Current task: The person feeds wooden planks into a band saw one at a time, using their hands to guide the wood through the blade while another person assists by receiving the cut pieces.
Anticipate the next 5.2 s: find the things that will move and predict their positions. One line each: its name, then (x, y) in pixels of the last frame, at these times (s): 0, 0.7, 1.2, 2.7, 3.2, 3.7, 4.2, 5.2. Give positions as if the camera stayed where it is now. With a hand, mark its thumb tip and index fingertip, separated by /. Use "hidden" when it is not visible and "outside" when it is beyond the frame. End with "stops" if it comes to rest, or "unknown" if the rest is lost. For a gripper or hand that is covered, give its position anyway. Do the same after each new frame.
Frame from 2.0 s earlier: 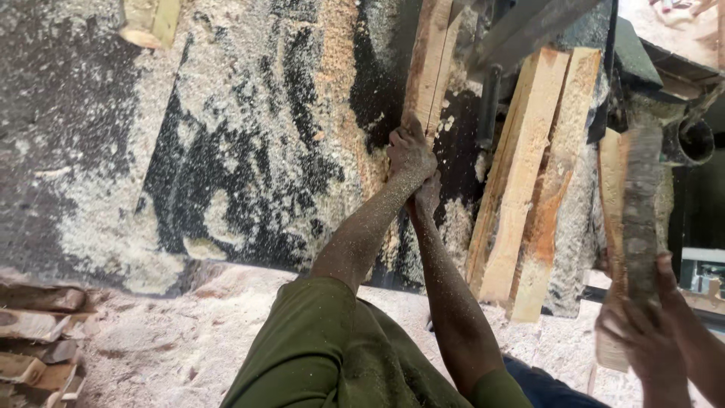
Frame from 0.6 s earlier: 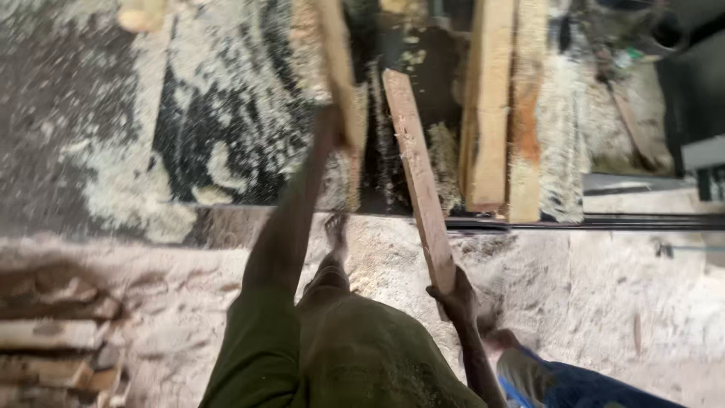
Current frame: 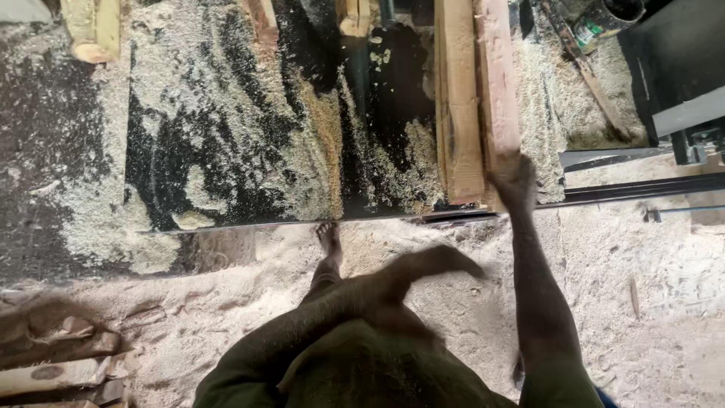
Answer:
reddish-brown timber piece: (262, 18) hidden hidden hidden hidden hidden hidden (342, 27)
pink sawn plank: (498, 85) (472, 94) stops
yellow timber with brown edge: (349, 14) (349, 14) (336, 56) (330, 93) (343, 163) (247, 13) stops
pale yellow sawn plank: (364, 14) (364, 14) (353, 61) (347, 89) (381, 195) (410, 172) (449, 65) (460, 99)
left hand: (447, 318)/(467, 262) (421, 244)/(415, 213) (390, 116)/(354, 92) (374, 179)/(343, 148) (375, 241)/(365, 236) (309, 125)/(277, 105) (326, 282)/(303, 263) (365, 95)/(341, 90)
right hand: (484, 171)/(508, 166) (404, 205)/(428, 172) (354, 146)/(379, 124) (356, 210)/(380, 193) (411, 277)/(411, 259) (411, 260)/(439, 236) (430, 143)/(460, 116) (359, 120)/(380, 102)

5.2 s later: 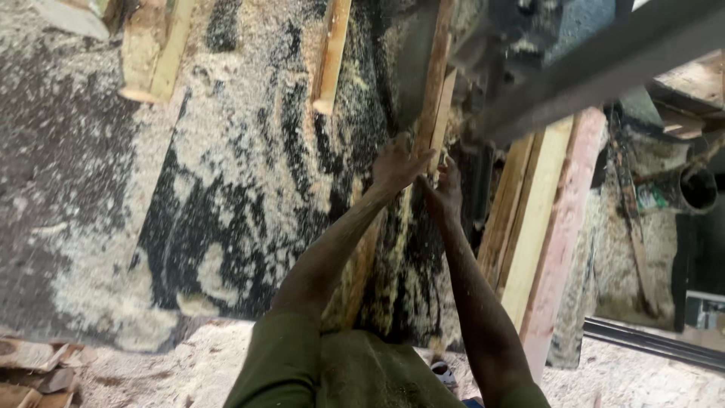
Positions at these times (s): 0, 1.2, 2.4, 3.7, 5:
reddish-brown timber piece: (434, 79) (436, 94) (389, 227) (610, 217) (610, 217)
pinkish-tan sawn plank: (444, 113) (450, 114) (443, 245) hidden hidden
yellow timber with brown edge: (332, 51) (332, 51) (332, 51) (332, 51) (441, 59)
thin yellow plank: hidden hidden hidden (468, 94) (449, 95)
left hand: (432, 153)/(403, 132) (439, 185)/(415, 149) (389, 307)/(398, 312) (355, 239)/(337, 223) (440, 156)/(419, 123)
right hand: (417, 177)/(443, 159) (435, 188)/(435, 177) (427, 365)/(460, 340) (519, 291)/(574, 284) (419, 172)/(437, 170)

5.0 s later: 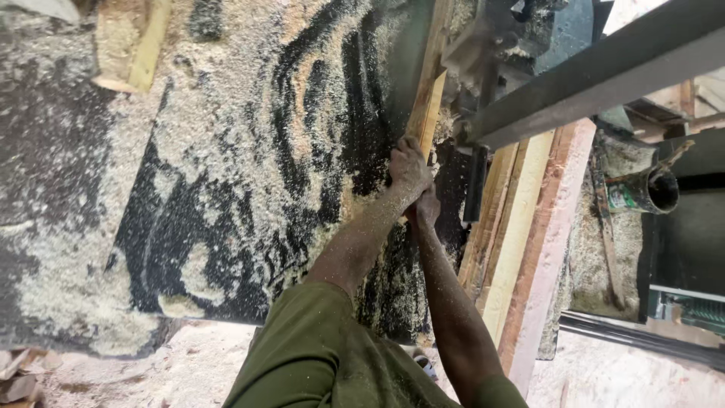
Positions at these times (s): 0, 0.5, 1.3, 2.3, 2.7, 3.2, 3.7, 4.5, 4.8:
yellow timber with brown edge: (425, 79) (423, 121) (386, 242) (508, 241) (602, 267) (612, 176) (602, 247) stops
thin yellow plank: (433, 113) (437, 130) (430, 267) (407, 400) hidden hidden hidden hidden hidden
wide curved pale slab with green bark: hidden hidden hidden hidden hidden (440, 98) (440, 98) (413, 92) (415, 89)
left hand: (425, 171)/(404, 139) (420, 206)/(398, 172) (376, 312)/(379, 299) (409, 354)/(412, 322) (413, 355)/(409, 321) (325, 340)/(317, 321) (382, 315)/(376, 296) (413, 125)/(384, 99) (418, 118)/(389, 95)
right hand: (405, 187)/(422, 183) (396, 223)/(412, 213) (408, 350)/(433, 325) (434, 323)/(467, 295) (578, 301)/(608, 281) (583, 231)/(632, 216) (463, 280)/(480, 262) (418, 142)/(434, 129) (421, 130)/(436, 136)

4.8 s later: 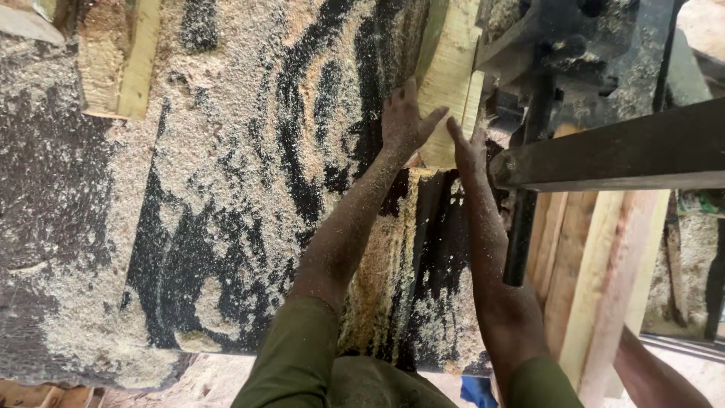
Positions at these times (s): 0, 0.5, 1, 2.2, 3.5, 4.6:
wide curved pale slab with green bark: (444, 79) (440, 142) (436, 216) outside outside outside
cream-white sawn plank: (471, 111) (469, 153) (470, 205) (480, 380) (614, 266) (614, 266)
yellow slab with gray bark: hidden hidden hidden hidden (474, 117) (431, 70)
left hand: (447, 107)/(411, 76) (435, 173)/(407, 139) (427, 225)/(397, 192) (420, 361)/(429, 344) (337, 289)/(307, 266) (452, 99)/(424, 73)
right hand: (450, 122)/(469, 122) (443, 183)/(465, 184) (433, 233)/(451, 227) (444, 391)/(482, 361) (461, 315)/(494, 293) (441, 140)/(462, 127)

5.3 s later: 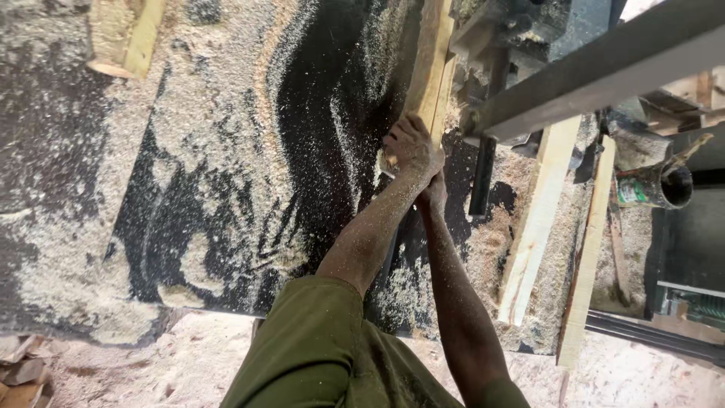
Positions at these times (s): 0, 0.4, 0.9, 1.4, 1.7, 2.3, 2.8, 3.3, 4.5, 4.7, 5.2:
wide curved pale slab with green bark: (688, 302) (688, 302) (688, 302) (688, 302) (688, 302) (688, 302) (688, 302) (688, 302) (426, 95) (427, 113) (429, 135)
yellow slab with gray bark: (425, 74) (432, 101) (452, 162) (400, 289) (397, 323) (352, 113) stops
rough-edged yellow plank: (443, 96) (452, 117) (476, 149) (434, 292) (452, 285) (504, 258) (579, 167) (558, 220) stops
pale plank with a knot: hidden hidden hidden hidden hidden hidden hidden hidden (448, 107) (451, 121) (457, 142)
left hand: (433, 143)/(404, 114) (427, 150)/(403, 125) (440, 209)/(405, 177) (402, 300)/(388, 280) (376, 274)/(366, 261) (337, 210)/(310, 176) (338, 233)/(312, 204) (355, 221)/(330, 200) (429, 135)/(415, 100) (429, 150)/(415, 116) (432, 183)/(412, 146)
right hand: (410, 171)/(435, 160) (410, 183)/(435, 166) (412, 227)/(429, 213) (424, 343)/(422, 305) (440, 324)/(449, 302) (435, 295)/(471, 278) (472, 213)/(516, 198) (411, 257)/(439, 232) (400, 178)/(439, 165) (401, 191)/(434, 183) (394, 218)/(430, 200)

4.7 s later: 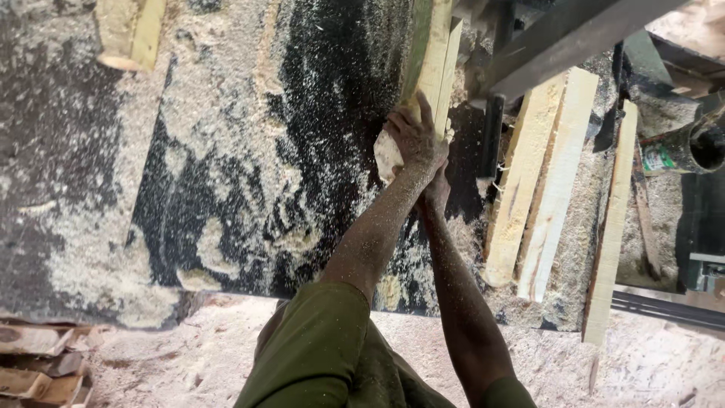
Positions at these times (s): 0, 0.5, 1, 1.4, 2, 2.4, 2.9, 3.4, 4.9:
wide curved pale slab with green bark: (421, 74) (425, 96) (404, 219) (386, 207) outside outside outside outside hidden
yellow slab with gray bark: (334, 41) (334, 41) (334, 41) (334, 41) (334, 41) (334, 41) (334, 41) outside (434, 91)
pale plank with a knot: (447, 85) (453, 102) (433, 232) (447, 241) (467, 263) (646, 152) (593, 157) stops
left hand: (432, 124)/(416, 88) (435, 156)/(413, 117) (397, 266)/(364, 235) (378, 251)/(370, 242) (342, 162)/(305, 124) (351, 189)/(319, 158) (360, 192)/(333, 168) (431, 89)/(412, 73) (417, 185)/(405, 164)
right hand: (404, 166)/(437, 158) (398, 192)/(433, 174) (399, 311)/(433, 278) (451, 299)/(444, 282) (428, 307)/(463, 281) (548, 208)/(587, 198) (492, 200)/(545, 183) (435, 69)/(450, 62) (407, 159)/(445, 153)

